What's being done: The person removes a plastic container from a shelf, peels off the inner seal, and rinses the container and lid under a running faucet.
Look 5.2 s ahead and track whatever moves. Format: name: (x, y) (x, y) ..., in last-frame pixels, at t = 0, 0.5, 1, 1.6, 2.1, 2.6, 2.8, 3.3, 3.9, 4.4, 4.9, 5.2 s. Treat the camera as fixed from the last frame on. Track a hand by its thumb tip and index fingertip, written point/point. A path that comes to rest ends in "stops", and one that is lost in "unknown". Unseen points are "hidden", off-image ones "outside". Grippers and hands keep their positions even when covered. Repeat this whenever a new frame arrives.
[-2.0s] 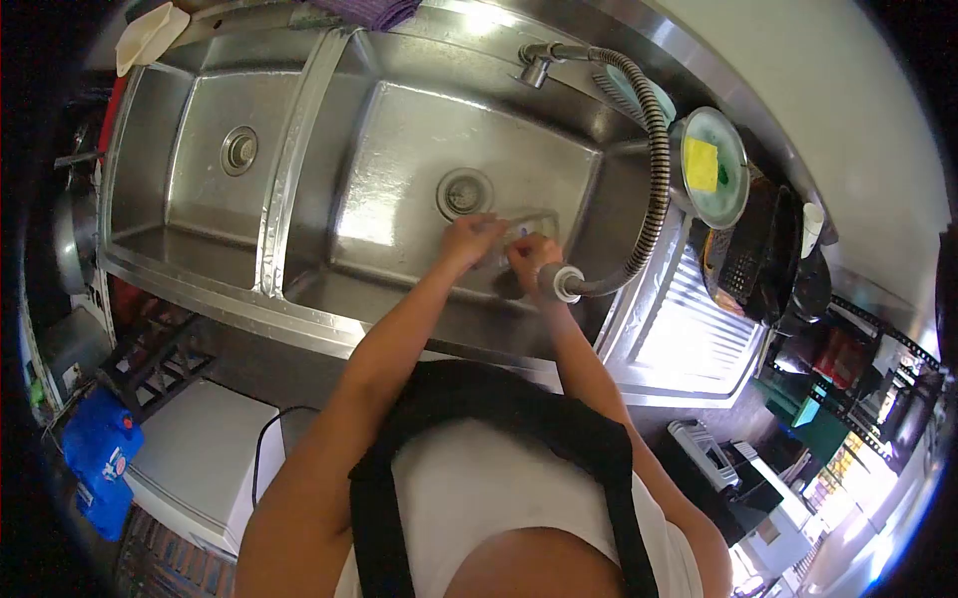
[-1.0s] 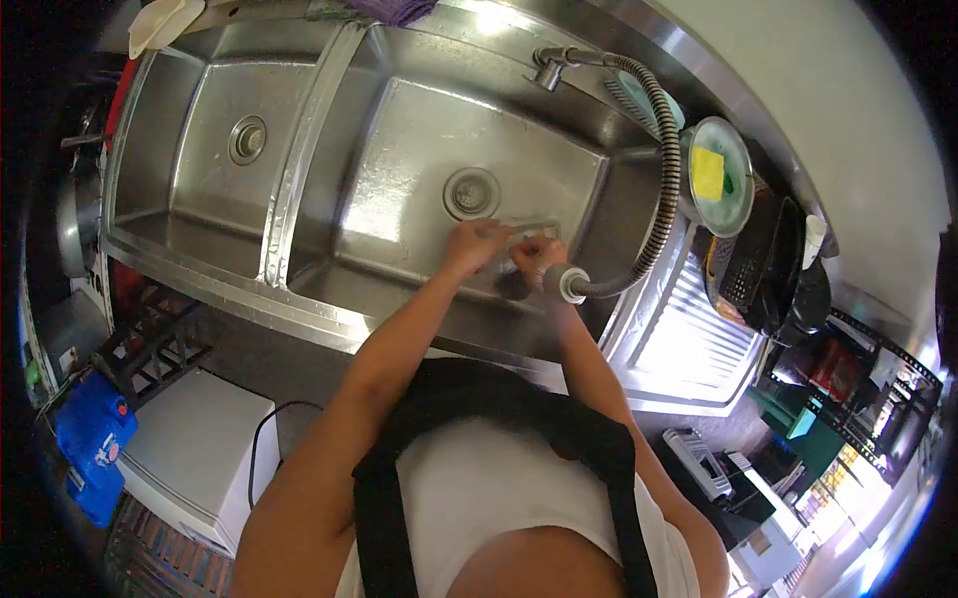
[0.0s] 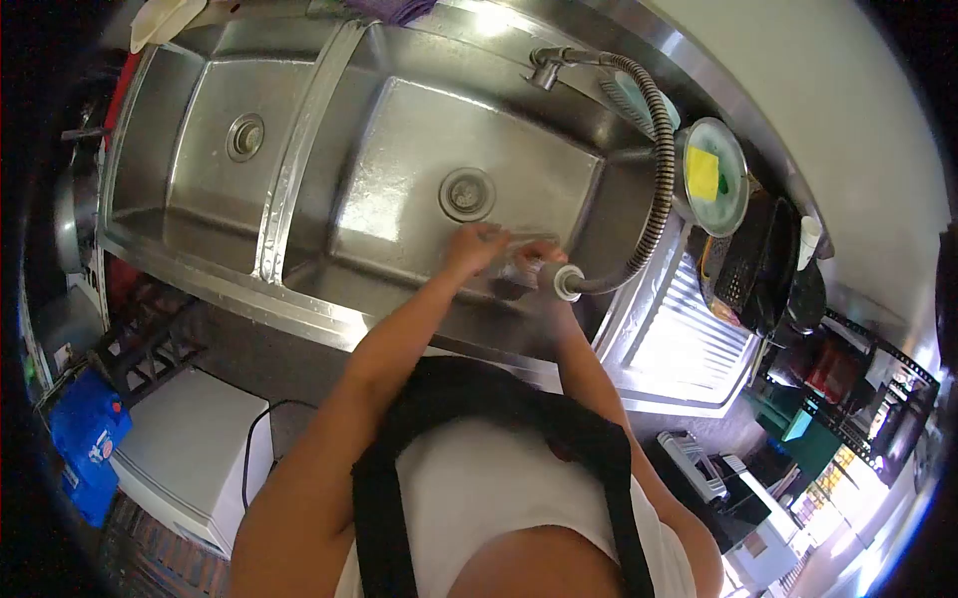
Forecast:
clear plastic bottle with label: (518, 251) (505, 253) (503, 254) (513, 262) (518, 266) (475, 236) (443, 220) (398, 215) (384, 249) (384, 276) (379, 283) (378, 288)
left hand: (509, 231)/(495, 226) (509, 227)/(502, 224) (513, 240)/(486, 210) (522, 251)/(507, 219) (523, 256)/(507, 221) (464, 211)/(447, 203) (421, 193)/(415, 195) (368, 200)/(383, 167) (371, 228)/(369, 180) (366, 266)/(350, 198) (360, 284)/(337, 220) (361, 289)/(337, 224)
right hand: (521, 250)/(520, 246) (505, 258)/(525, 225) (524, 245)/(532, 212) (545, 66)/(526, 67) (561, 65)/(532, 58) (518, 242)/(514, 218) (481, 277)/(473, 242) (427, 310)/(448, 247) (397, 322)/(413, 282) (414, 364)/(436, 300) (436, 354)/(446, 285) (432, 367)/(440, 291)

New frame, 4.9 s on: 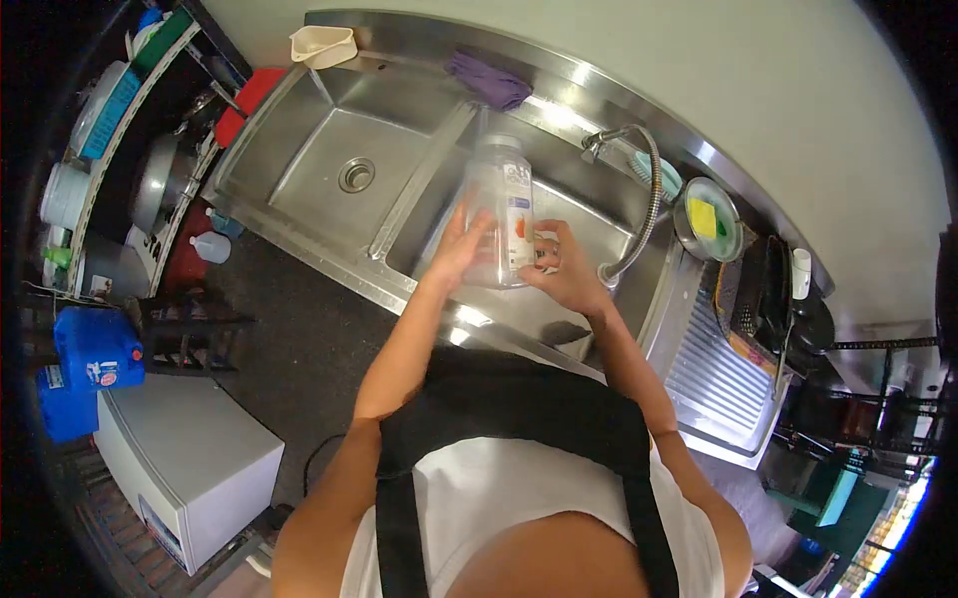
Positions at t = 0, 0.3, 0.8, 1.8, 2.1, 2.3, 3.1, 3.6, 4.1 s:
clear plastic bottle with label: (498, 214) (500, 211) (504, 213) (501, 210) (502, 212) (509, 217) (518, 240) (535, 228) (524, 246)
thin metal utensil: hidden hidden hidden hidden hidden hidden (800, 328) (827, 323) hidden
left hand: (490, 206)/(474, 183) (492, 205)/(475, 184) (494, 205)/(478, 183) (486, 199)/(474, 184) (494, 203)/(476, 183) (488, 209)/(472, 196) (510, 219)/(519, 232) (511, 213)/(528, 221) (498, 228)/(520, 228)
right hand: (527, 267)/(539, 220) (525, 269)/(538, 215) (532, 267)/(546, 218) (542, 260)/(547, 245) (529, 266)/(537, 233) (533, 269)/(541, 237) (805, 332)/(807, 329) (824, 310)/(832, 305) (570, 203)/(572, 194)

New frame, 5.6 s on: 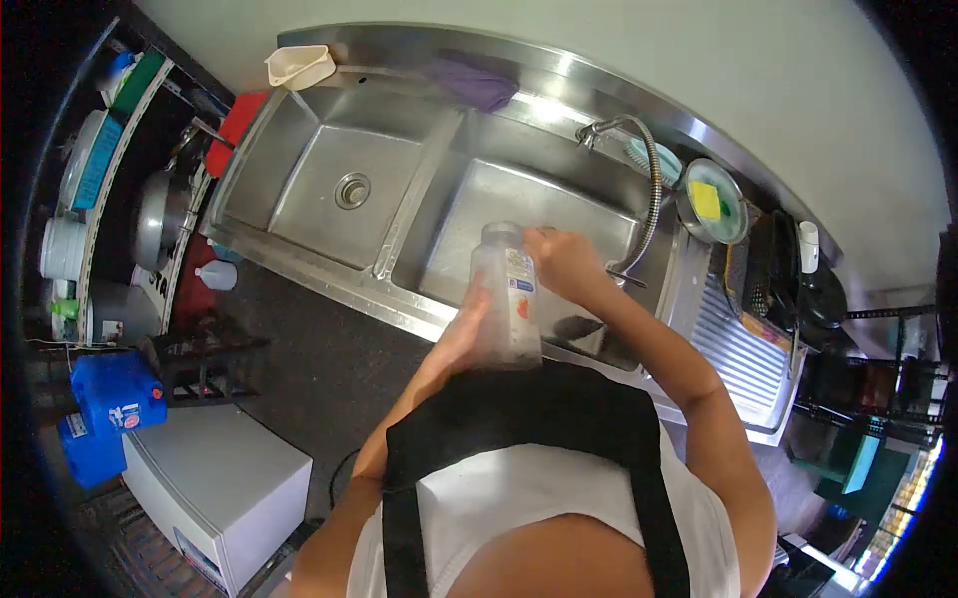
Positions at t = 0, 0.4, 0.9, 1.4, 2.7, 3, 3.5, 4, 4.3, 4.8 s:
thin metal utensil: (617, 277) (621, 293) (617, 286) hidden (631, 301) (541, 237) (609, 274) (614, 272) (616, 277) (610, 260)
left hand: (479, 285)/(486, 269) (490, 284)/(495, 268) (490, 286)/(487, 265) (497, 290)/(496, 270) (500, 294)/(486, 258) (487, 290)/(492, 262) (501, 216)/(513, 221) (506, 227)/(514, 230) (510, 234)/(515, 238) (499, 228)/(508, 229)
right hand: (528, 255)/(533, 249) (534, 267)/(537, 259) (526, 241)/(534, 239) (536, 267)/(542, 256) (534, 257)/(542, 252) (527, 234)/(534, 225) (524, 243)/(520, 226) (521, 247)/(512, 234) (525, 265)/(516, 253) (517, 245)/(513, 236)

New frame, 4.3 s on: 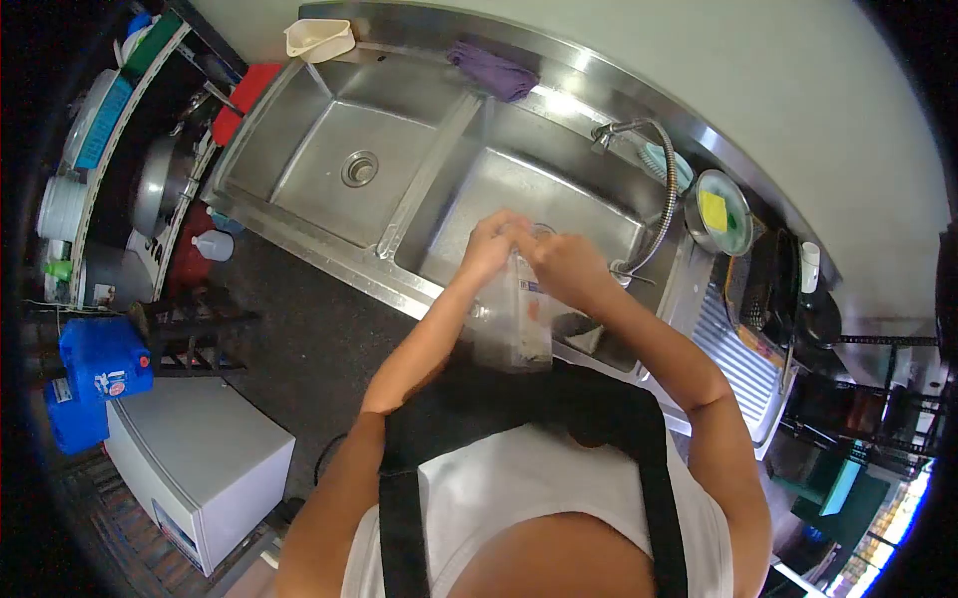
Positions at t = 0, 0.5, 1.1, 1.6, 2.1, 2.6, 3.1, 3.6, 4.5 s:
clear plastic bottle with label: (513, 305) (512, 300) (512, 301) (513, 306) (512, 302) (514, 305) (511, 299) (513, 307) (580, 263)
left hand: (523, 223)/(527, 228) (513, 216)/(521, 218) (520, 216)/(526, 222) (525, 225)/(529, 230) (519, 225)/(524, 230) (521, 231)/(528, 233) (519, 225)/(524, 226) (520, 226)/(524, 228) (580, 249)/(553, 224)
right hand: (537, 255)/(529, 242) (531, 234)/(527, 225) (535, 257)/(533, 246) (532, 277)/(531, 259) (541, 265)/(540, 257) (539, 258)/(537, 252) (547, 294)/(540, 283) (539, 272)/(534, 261) (593, 283)/(597, 283)

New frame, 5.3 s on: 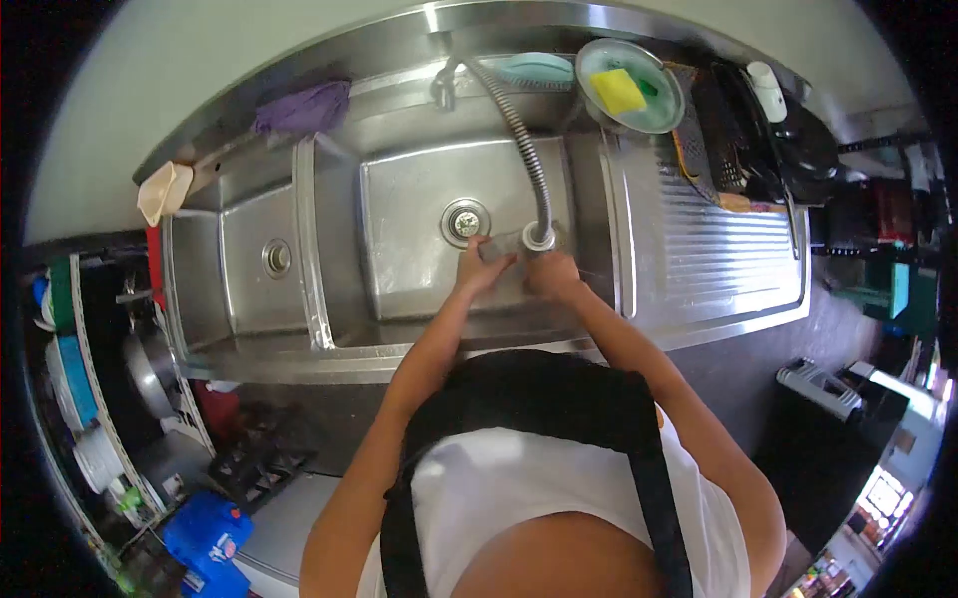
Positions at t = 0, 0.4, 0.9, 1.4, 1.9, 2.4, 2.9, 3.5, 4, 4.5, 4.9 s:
right hand: (530, 266)/(536, 263) (516, 264)/(522, 256) (521, 261)/(517, 243) (521, 264)/(525, 257) (534, 252)/(534, 241) (525, 258)/(518, 245) (523, 256)/(519, 243) (540, 259)/(541, 241) (508, 254)/(509, 242) (502, 254)/(508, 238) (527, 240)/(527, 231)

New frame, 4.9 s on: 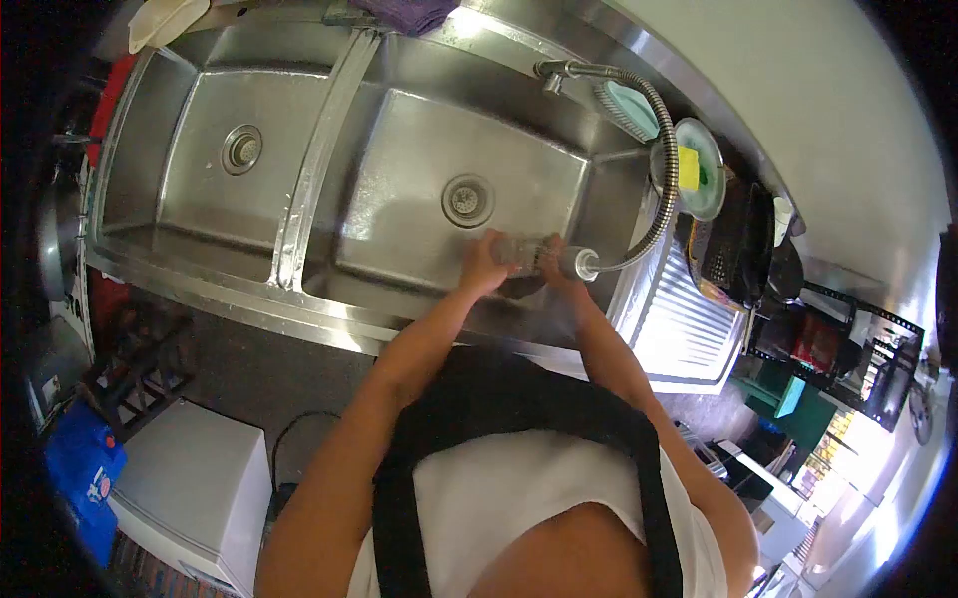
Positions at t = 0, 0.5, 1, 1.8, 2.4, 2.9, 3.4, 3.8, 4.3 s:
right hand: (537, 249)/(539, 239) (529, 257)/(530, 244) (531, 272)/(536, 253) (535, 274)/(539, 257) (522, 261)/(527, 241) (528, 259)/(534, 244) (524, 258)/(528, 252) (526, 255)/(531, 244) (523, 264)/(530, 249)

